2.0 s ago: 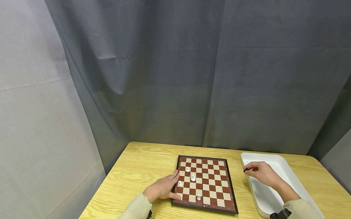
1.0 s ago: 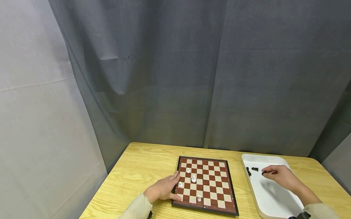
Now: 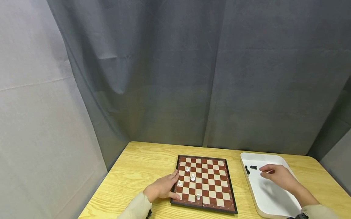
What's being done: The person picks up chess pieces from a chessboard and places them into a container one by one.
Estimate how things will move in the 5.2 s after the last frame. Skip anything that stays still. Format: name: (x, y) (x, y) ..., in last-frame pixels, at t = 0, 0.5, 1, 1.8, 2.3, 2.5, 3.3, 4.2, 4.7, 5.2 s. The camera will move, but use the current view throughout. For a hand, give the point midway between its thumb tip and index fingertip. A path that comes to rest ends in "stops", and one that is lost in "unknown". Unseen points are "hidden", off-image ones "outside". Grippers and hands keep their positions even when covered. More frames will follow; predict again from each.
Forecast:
short white chess piece: (198, 196) (198, 196) (198, 196) (198, 196) (198, 196) (198, 196) (198, 196) (201, 195) (205, 192) (213, 187)
right hand: (261, 171) (241, 174) (227, 179) (210, 189) (204, 194) (202, 194) (200, 196) (203, 194) (208, 193) (215, 187)

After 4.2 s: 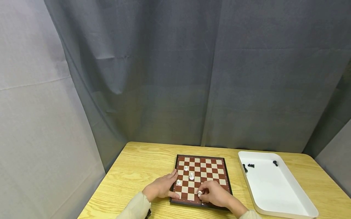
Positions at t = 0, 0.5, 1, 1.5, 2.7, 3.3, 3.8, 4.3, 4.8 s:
short white chess piece: (200, 193) (204, 191) (212, 185) (218, 180) (239, 173) (250, 170) (258, 170) (262, 169) (265, 168)
right hand: (202, 193) (207, 191) (213, 186) (220, 179) (239, 173) (250, 171) (257, 170) (262, 170) (264, 168)

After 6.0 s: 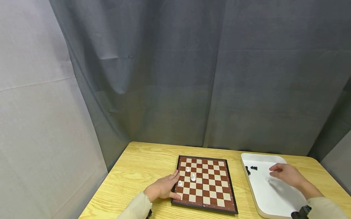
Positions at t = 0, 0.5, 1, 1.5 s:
right hand: (271, 170) (260, 167) (247, 164) unknown

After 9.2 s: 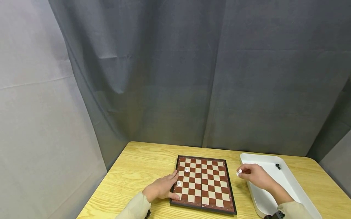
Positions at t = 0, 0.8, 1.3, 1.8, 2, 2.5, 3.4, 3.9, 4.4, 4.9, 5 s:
tall white chess piece: (239, 173) (248, 172) (252, 172) (257, 171) (259, 173) (263, 174) (266, 184) (266, 184) (266, 184) hidden hidden
right hand: (240, 173) (249, 171) (252, 171) (256, 172) (259, 172) (263, 174) (268, 176) (262, 172) (242, 168) (227, 170) unknown

